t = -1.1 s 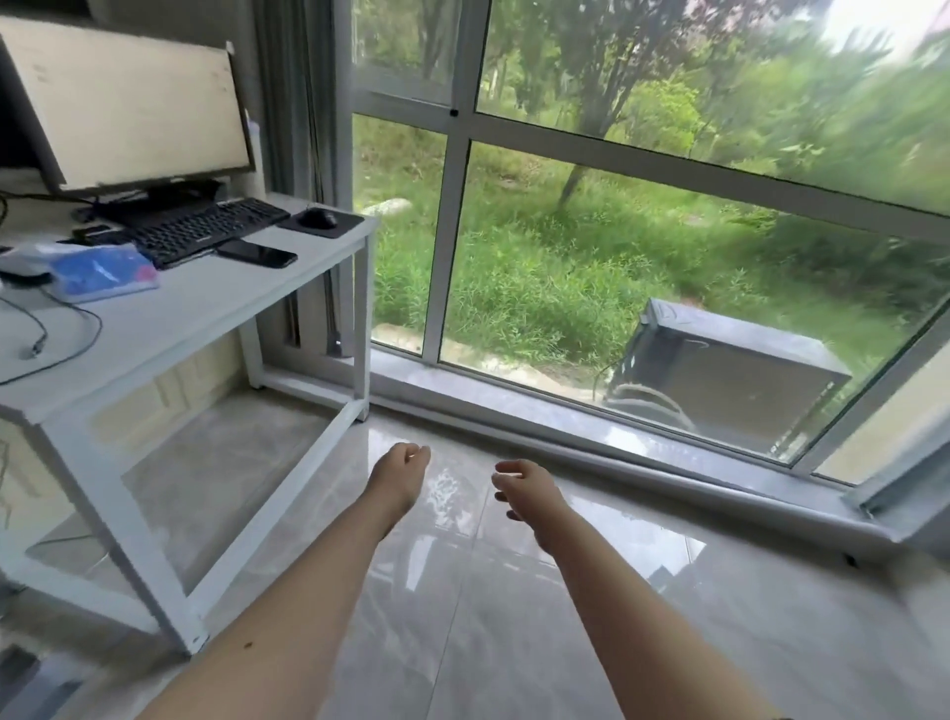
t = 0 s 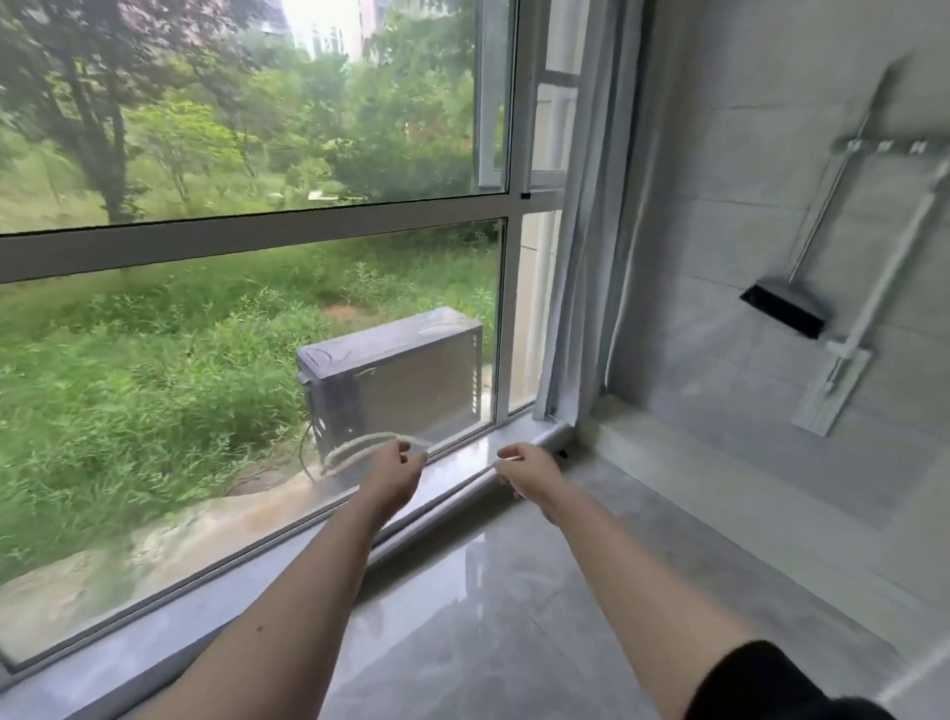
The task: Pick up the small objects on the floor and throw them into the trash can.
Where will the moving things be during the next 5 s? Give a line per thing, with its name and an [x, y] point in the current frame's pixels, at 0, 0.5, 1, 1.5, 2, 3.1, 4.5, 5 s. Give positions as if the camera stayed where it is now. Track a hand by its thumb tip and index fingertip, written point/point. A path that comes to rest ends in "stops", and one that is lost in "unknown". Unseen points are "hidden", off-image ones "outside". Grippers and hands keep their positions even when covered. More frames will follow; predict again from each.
small black clip: [563, 454] [563, 454] [563, 454] [563, 454] [563, 454] [563, 454] [583, 449] [596, 408]
left hand: [421, 452]/[409, 450] [525, 405]/[524, 409] [539, 388]/[532, 392] [583, 368]/[578, 371] [589, 386]/[585, 389] [563, 453]/[563, 457] [578, 448]/[578, 449] [593, 410]/[592, 408]
right hand: [498, 463]/[494, 456] [590, 423]/[584, 422] [587, 394]/[592, 397] [623, 366]/[621, 370] [621, 382]/[619, 385] [575, 449]/[572, 450] [589, 448]/[586, 450] [599, 408]/[597, 411]

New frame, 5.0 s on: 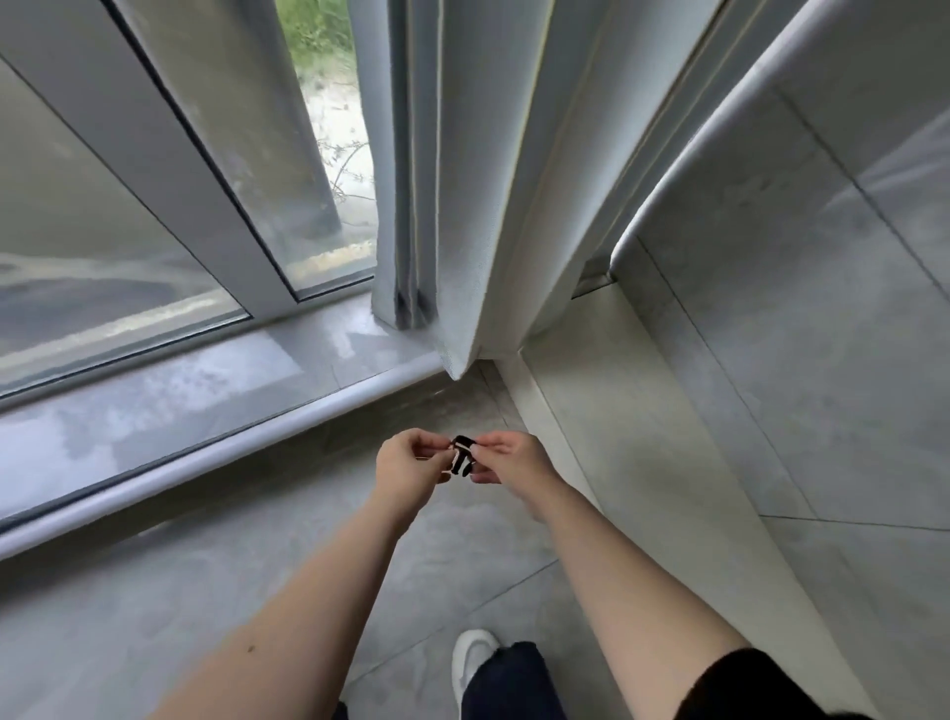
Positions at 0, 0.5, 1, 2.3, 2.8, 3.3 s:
small black clip: [462, 456] [117, 607] hidden hidden hidden hidden
left hand: [447, 456]/[448, 451] [91, 627]/[90, 620] unknown
right hand: [474, 452]/[472, 448] [122, 607]/[142, 577] unknown

